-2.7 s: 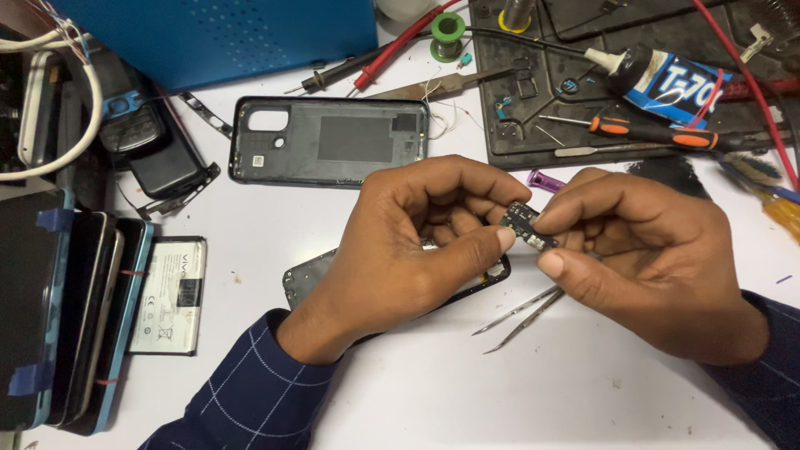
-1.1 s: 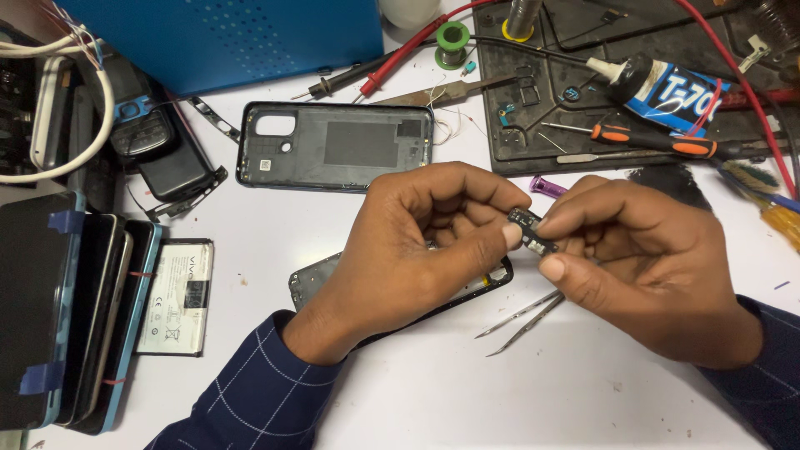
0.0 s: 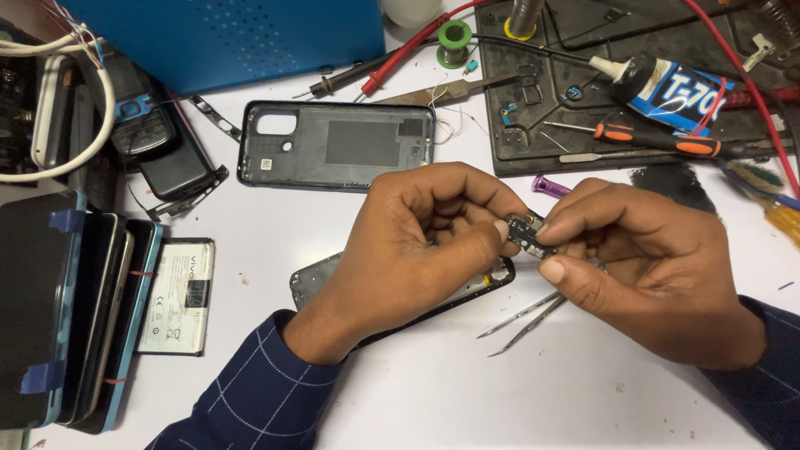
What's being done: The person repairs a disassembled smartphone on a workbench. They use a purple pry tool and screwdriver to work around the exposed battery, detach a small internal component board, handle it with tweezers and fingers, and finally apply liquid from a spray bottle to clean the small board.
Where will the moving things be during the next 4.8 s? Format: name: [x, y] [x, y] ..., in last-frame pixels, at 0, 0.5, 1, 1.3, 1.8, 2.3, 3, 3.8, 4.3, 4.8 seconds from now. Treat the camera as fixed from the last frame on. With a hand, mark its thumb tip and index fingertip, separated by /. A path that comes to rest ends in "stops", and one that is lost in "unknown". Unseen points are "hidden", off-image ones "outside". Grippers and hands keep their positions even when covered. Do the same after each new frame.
small black circuit board: [529, 235] [529, 232] [533, 230] [541, 223] [525, 222] [509, 208] [511, 211] [525, 204] [520, 202] [511, 205]
left hand: [504, 236]/[518, 218] [507, 243]/[520, 218] [513, 242]/[520, 211] [524, 226]/[515, 224] [513, 213]/[511, 201] [525, 241]/[507, 166] [515, 235]/[494, 173] [533, 222]/[514, 157] [519, 211]/[495, 149] [514, 216]/[491, 155]
right hand: [553, 272]/[548, 240] [554, 271]/[548, 235] [563, 262]/[551, 224] [570, 223]/[555, 207] [543, 236]/[532, 236] [533, 224]/[522, 223] [546, 217]/[534, 195] [649, 165]/[700, 56] [607, 7]/outside [776, 75]/outside

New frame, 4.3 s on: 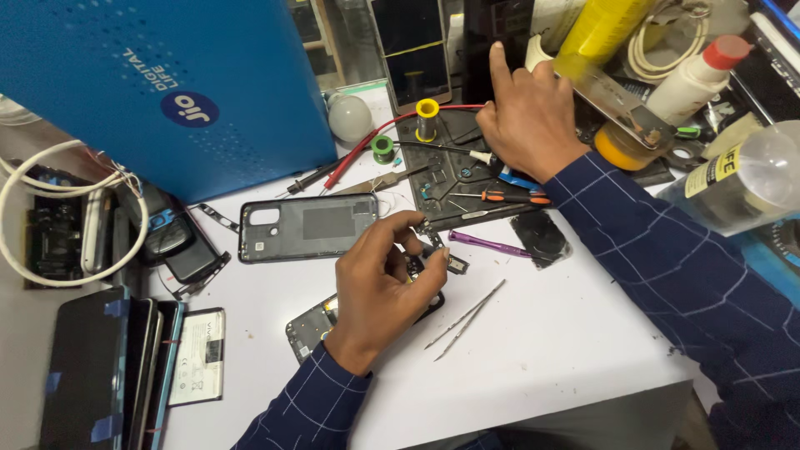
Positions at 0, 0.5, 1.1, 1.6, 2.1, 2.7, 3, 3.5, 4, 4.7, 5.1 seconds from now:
small black circuit board: [442, 249] [437, 252] [441, 253] [444, 254] [443, 251] [445, 253] [444, 253] [442, 255] [445, 258] [483, 262] [508, 277]
clear spray bottle: [738, 181] [738, 181] [738, 181] [742, 182] [750, 181] [673, 294] [670, 291] [673, 280] [669, 277] [628, 286] [580, 320]
left hand: [443, 255]/[420, 216] [441, 259]/[418, 220] [445, 266]/[426, 225] [451, 270]/[433, 229] [451, 266]/[432, 224] [454, 270]/[435, 228] [454, 270]/[434, 227] [446, 272]/[427, 229] [449, 276]/[429, 234] [488, 288]/[468, 232] [513, 307]/[500, 248]
right hand: [489, 106]/[499, 46] [569, 156]/[605, 94] [755, 147]/[767, 133] [711, 155]/[758, 136] [741, 157]/[778, 121] [615, 292]/outside [615, 306]/outside [619, 308]/[790, 228] [635, 310]/outside [593, 293]/[738, 201] [563, 323]/[556, 244]

